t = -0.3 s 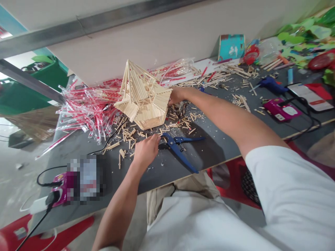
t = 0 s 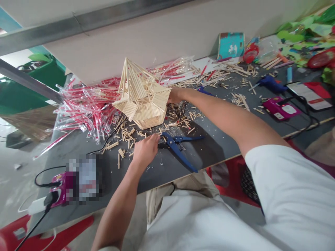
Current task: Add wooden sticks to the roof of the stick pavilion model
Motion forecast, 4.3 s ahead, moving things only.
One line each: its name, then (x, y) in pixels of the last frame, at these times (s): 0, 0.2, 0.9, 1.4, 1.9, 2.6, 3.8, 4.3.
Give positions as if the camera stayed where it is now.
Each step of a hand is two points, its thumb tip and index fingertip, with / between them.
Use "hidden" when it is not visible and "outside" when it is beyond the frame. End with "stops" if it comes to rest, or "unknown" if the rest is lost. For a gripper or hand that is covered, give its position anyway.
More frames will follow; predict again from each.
short wooden stick piece: hidden hidden (179, 93) (161, 79) (144, 87) (147, 80) (144, 84) (144, 82)
longer wooden stick: (160, 135) (160, 134) (160, 134) (149, 121) (132, 115) (104, 106) stops
left hand: (159, 138)/(158, 139) (159, 138)/(158, 139) (159, 138)/(158, 139) (152, 124)/(151, 117) (152, 97)/(145, 82) (146, 97)/(144, 78) (145, 97)/(144, 82) (148, 98)/(142, 78)

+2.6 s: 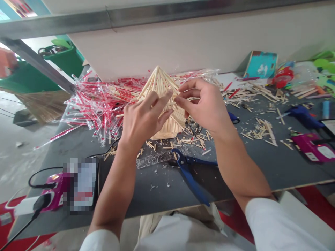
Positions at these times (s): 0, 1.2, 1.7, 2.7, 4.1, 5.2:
left hand: (169, 113)/(172, 92) (168, 112)/(170, 96) (171, 114)/(170, 92) (170, 112)/(170, 94) (171, 112)/(168, 92) (169, 111)/(172, 98)
right hand: (171, 99)/(178, 90) (164, 101)/(172, 95) (164, 100)/(174, 96) (164, 102)/(174, 95) (165, 100)/(175, 94) (164, 102)/(172, 94)

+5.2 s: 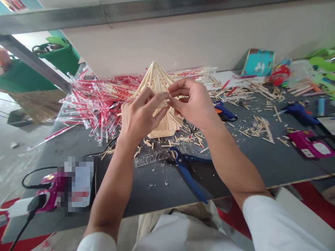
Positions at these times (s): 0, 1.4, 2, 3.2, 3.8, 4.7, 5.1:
blue hot glue gun with orange trigger: (224, 111) (219, 110) (246, 70) (211, 70) (211, 71) (203, 73) (203, 73)
short wooden stick piece: (169, 96) (126, 90) (129, 96) hidden hidden hidden hidden
longer wooden stick: (120, 114) (109, 99) (115, 97) (134, 91) (139, 91) (136, 92) (133, 90)
left hand: (166, 108)/(169, 95) (133, 97)/(129, 94) (131, 99)/(128, 98) (147, 93)/(145, 94) (151, 95)/(149, 99) stops
right hand: (161, 99)/(168, 90) (213, 116)/(222, 113) (234, 84)/(242, 84) (204, 89)/(208, 62) (206, 85)/(206, 64) (203, 87)/(203, 66) (202, 87)/(203, 66)

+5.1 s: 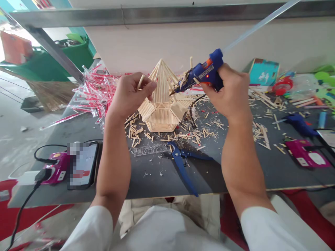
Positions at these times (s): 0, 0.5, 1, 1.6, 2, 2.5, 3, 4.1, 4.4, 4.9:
blue hot glue gun with orange trigger: (204, 73) (201, 76) (203, 75) (205, 73) (206, 70) (207, 68) (208, 67) (218, 100) (221, 112) (221, 112)
longer wooden stick: (141, 82) (139, 81) (139, 82) (138, 81) (138, 81) (138, 81) (139, 83) (145, 87) (147, 87) (144, 84)
left hand: (156, 85)/(151, 91) (155, 84)/(150, 91) (155, 85)/(150, 91) (155, 84)/(150, 90) (156, 84)/(150, 90) (156, 85)/(150, 91) (155, 88)/(151, 92) (164, 101)/(163, 99) (167, 102)/(165, 100) (163, 94)/(162, 95)
right hand: (202, 85)/(204, 67) (201, 87)/(201, 74) (201, 87)/(202, 69) (201, 84)/(204, 69) (199, 82)/(206, 68) (202, 80)/(207, 70) (201, 79)/(209, 67) (188, 102)/(187, 87) (167, 110)/(163, 93) (172, 105)/(166, 91)

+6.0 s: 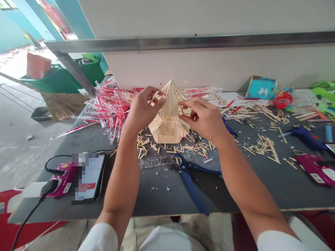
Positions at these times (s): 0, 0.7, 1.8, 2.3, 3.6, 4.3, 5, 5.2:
left hand: (163, 101)/(163, 95) (167, 102)/(163, 97) (167, 102)/(163, 97) (168, 101)/(163, 96) (167, 103)/(163, 97) (169, 108)/(164, 96) stops
right hand: (182, 116)/(177, 106) (182, 115)/(177, 106) (182, 114)/(176, 105) (179, 112)/(178, 107) (180, 117)/(180, 115) (182, 115)/(177, 112) stops

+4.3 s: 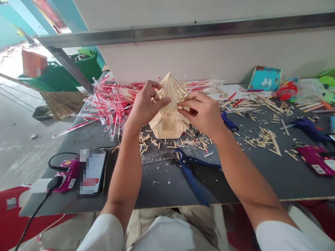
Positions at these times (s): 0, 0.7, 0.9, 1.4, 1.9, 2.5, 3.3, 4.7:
longer wooden stick: (157, 92) (158, 92) (157, 93) (150, 93) (148, 95) (151, 100) hidden hidden
left hand: (168, 102)/(162, 90) (167, 102)/(163, 90) (166, 101)/(163, 89) (160, 98)/(157, 94) (157, 99)/(154, 102) (162, 107)/(159, 106) (177, 107)/(167, 91) (174, 107)/(168, 93)
right hand: (181, 109)/(176, 106) (180, 109)/(175, 108) (180, 109)/(175, 108) (187, 104)/(183, 106) (201, 97)/(200, 105) (213, 99)/(209, 101) (185, 99)/(187, 94) (175, 98)/(182, 89)

